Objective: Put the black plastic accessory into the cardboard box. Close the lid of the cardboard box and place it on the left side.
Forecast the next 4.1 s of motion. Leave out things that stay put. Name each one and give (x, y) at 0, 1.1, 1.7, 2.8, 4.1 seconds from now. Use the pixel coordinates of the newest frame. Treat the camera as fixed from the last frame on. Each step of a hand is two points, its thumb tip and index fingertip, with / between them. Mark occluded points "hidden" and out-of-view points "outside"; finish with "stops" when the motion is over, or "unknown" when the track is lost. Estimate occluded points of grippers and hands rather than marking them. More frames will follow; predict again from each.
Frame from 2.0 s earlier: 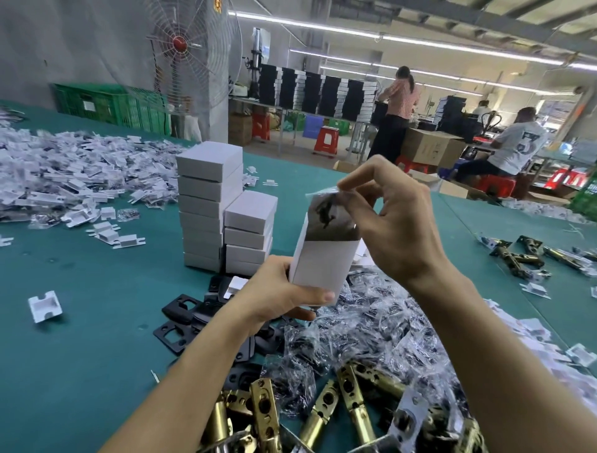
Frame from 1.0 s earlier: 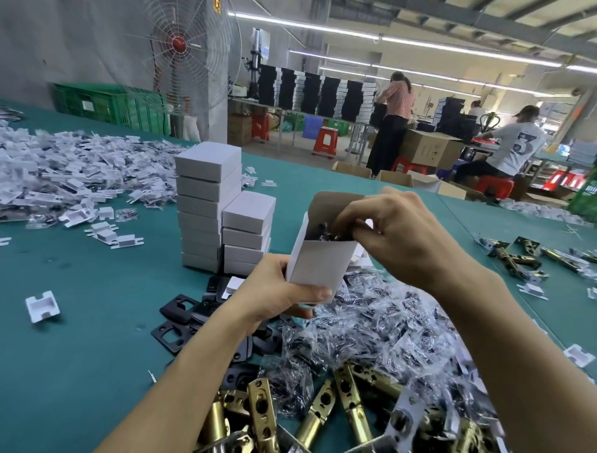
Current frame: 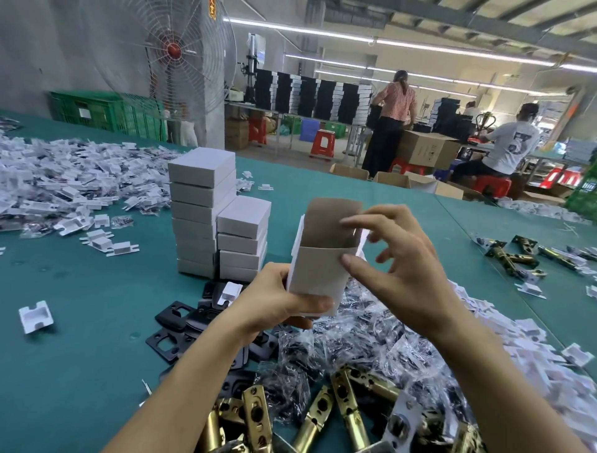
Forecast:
white cardboard box: (324, 262) (334, 317) (338, 321) (333, 323) (329, 249)
left hand: (331, 307)/(329, 287) (343, 305)/(327, 289) (351, 308)/(319, 283) (336, 300)/(331, 284) (304, 248)/(300, 248)
right hand: (343, 258)/(340, 225) (350, 303)/(360, 253) (355, 297)/(357, 289) (349, 307)/(341, 286) (372, 276)/(380, 239)

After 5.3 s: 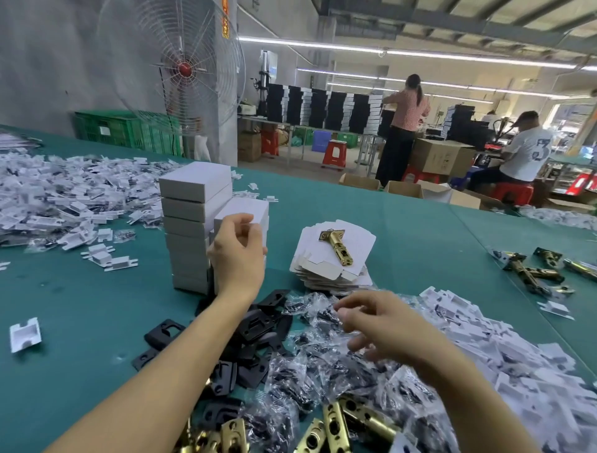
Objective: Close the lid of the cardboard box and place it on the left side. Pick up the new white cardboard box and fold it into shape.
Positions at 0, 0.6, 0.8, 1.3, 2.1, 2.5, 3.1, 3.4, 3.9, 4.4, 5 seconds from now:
golden door latch: (337, 246) (332, 241) (356, 236) (357, 234) (318, 243) stops
white cardboard box: (334, 248) (312, 244) (325, 248) (326, 231) (327, 241) (334, 267) (308, 310) (304, 331) (274, 339) (302, 325) (344, 303)
left hand: (250, 224)/(251, 219) (334, 281)/(331, 261) (334, 269)/(332, 263) (297, 245)/(308, 241) (283, 261)/(293, 269) (370, 315)/(319, 226) (338, 347)/(347, 248) (345, 314)/(363, 271) (309, 300)/(325, 288) (321, 256)/(331, 267) (390, 366)/(311, 231)
right hand: (339, 313)/(331, 314) (348, 249)/(349, 239) (368, 246)/(368, 236) (373, 238)/(365, 226) (388, 207)/(370, 221) (362, 283)/(357, 268) (329, 315)/(333, 275) (326, 313)/(335, 293) (333, 320)/(331, 260) (335, 292)/(384, 222) (343, 299)/(355, 270)

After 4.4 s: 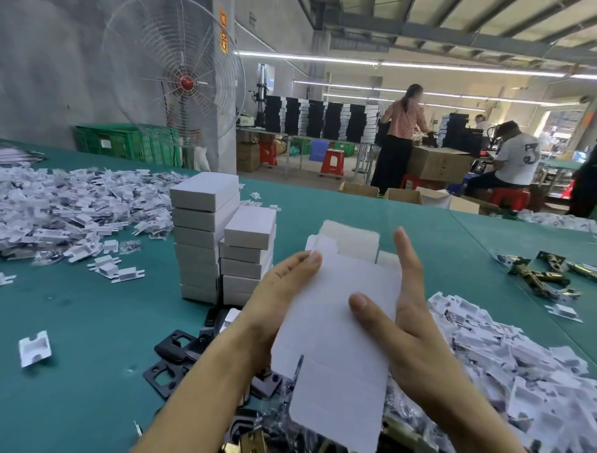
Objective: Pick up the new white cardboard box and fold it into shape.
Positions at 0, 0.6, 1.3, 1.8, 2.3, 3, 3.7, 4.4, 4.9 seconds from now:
white cardboard box: (340, 327) (373, 304) (348, 292) (345, 298) (348, 310) (350, 310) (352, 322) (343, 328) (347, 335)
left hand: (335, 262)/(344, 273) (409, 371)/(325, 238) (376, 330)/(344, 236) (375, 336)/(338, 282) (367, 342)/(340, 269) (368, 345)/(355, 255) (376, 347)/(358, 267) (398, 345)/(350, 265) (358, 292)/(349, 270)
right hand: (354, 297)/(400, 227) (358, 304)/(370, 276) (352, 305)/(372, 249) (345, 318)/(343, 314) (371, 287)/(362, 279) (366, 291)/(365, 275) (377, 327)/(359, 292) (375, 294)/(363, 277) (373, 305)/(368, 282)

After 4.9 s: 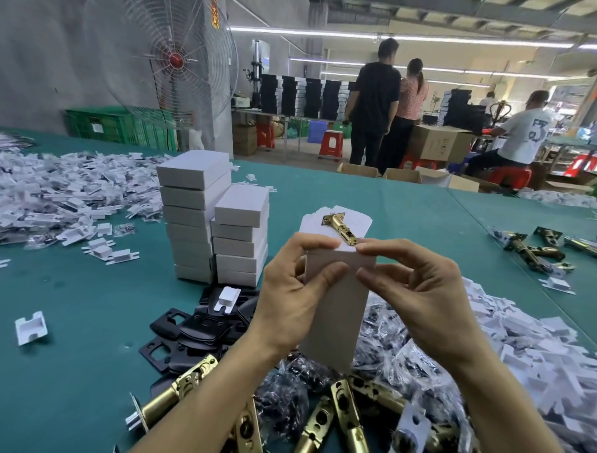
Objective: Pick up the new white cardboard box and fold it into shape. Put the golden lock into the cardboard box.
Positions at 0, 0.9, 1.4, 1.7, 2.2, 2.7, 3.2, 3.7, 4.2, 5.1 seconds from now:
white cardboard box: (336, 306) (347, 311) (352, 276) (348, 269) (316, 268) (288, 254) (282, 251) (335, 280) (343, 283) (328, 260)
golden door latch: (348, 417) (348, 417) (348, 417) (348, 417) (348, 417) (348, 417) (341, 441) (402, 244) (373, 263) hidden
left hand: (347, 264)/(338, 243) (353, 268)/(358, 242) (347, 264)/(347, 252) (347, 261)/(347, 253) (298, 220)/(356, 254) (294, 243)/(287, 238) (302, 268)/(287, 250) (339, 328)/(336, 292) (349, 332)/(351, 302) (340, 294)/(336, 261)
right hand: (361, 276)/(357, 253) (367, 267)/(361, 248) (390, 269)/(388, 216) (372, 268)/(384, 213) (333, 308)/(321, 270) (331, 352)/(339, 343) (324, 399)/(323, 357) (413, 233)/(432, 209) (381, 248)/(383, 233) (362, 262)/(358, 227)

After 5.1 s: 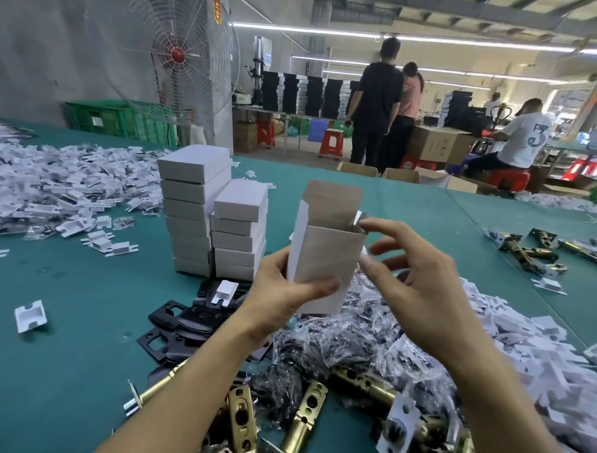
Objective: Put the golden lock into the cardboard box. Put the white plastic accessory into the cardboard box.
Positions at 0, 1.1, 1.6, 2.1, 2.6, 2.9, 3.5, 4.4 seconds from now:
white cardboard box: (325, 254) (292, 231) (317, 242) (314, 235) (313, 241) (322, 248) (316, 245) (262, 201)
small white plastic insert: hidden hidden (431, 239) (355, 205) (338, 212) (343, 224) hidden hidden
left hand: (336, 287)/(333, 256) (321, 263)/(313, 243) (335, 281)/(329, 267) (331, 267)/(324, 260) (327, 268)/(320, 257) (329, 274)/(324, 271) (324, 277)/(317, 264) (278, 236)/(262, 229)
right hand: (358, 257)/(354, 222) (464, 320)/(450, 297) (416, 239)/(423, 216) (365, 205)/(368, 192) (350, 197)/(346, 190) (353, 217)/(346, 196) (353, 213)/(364, 211) (262, 311)/(252, 281)

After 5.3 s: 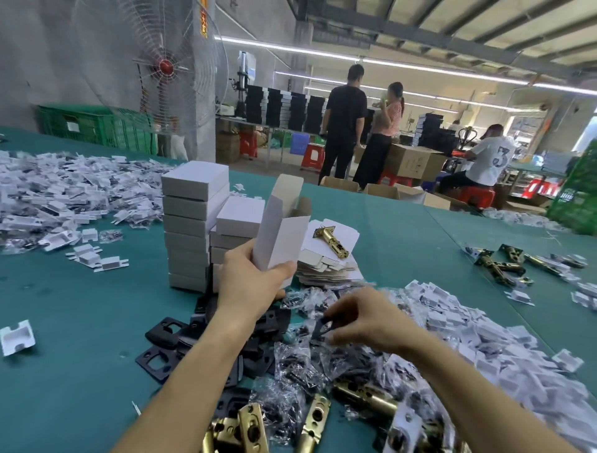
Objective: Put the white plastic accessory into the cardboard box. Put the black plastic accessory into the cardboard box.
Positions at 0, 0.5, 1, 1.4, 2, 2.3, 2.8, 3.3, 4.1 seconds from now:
white cardboard box: (282, 229) (287, 236) (310, 252) (311, 261) (313, 258) (280, 232) (285, 236) (308, 246) (312, 249)
black strike plate: (323, 328) (349, 259) (330, 220) (324, 246) hidden hidden hidden hidden hidden
left hand: (295, 263)/(279, 243) (297, 272)/(286, 249) (313, 294)/(311, 274) (318, 300)/(315, 279) (321, 294)/(315, 272) (308, 256)/(291, 242) (304, 252)/(292, 240) (322, 277)/(315, 253) (333, 292)/(323, 271)
right hand: (325, 341)/(323, 327) (358, 259)/(349, 250) (348, 220)/(341, 210) (324, 240)/(315, 236) (342, 232)/(321, 232) (366, 273)/(357, 277) (348, 326)/(345, 325) (342, 312)/(337, 312) (368, 311)/(351, 297)

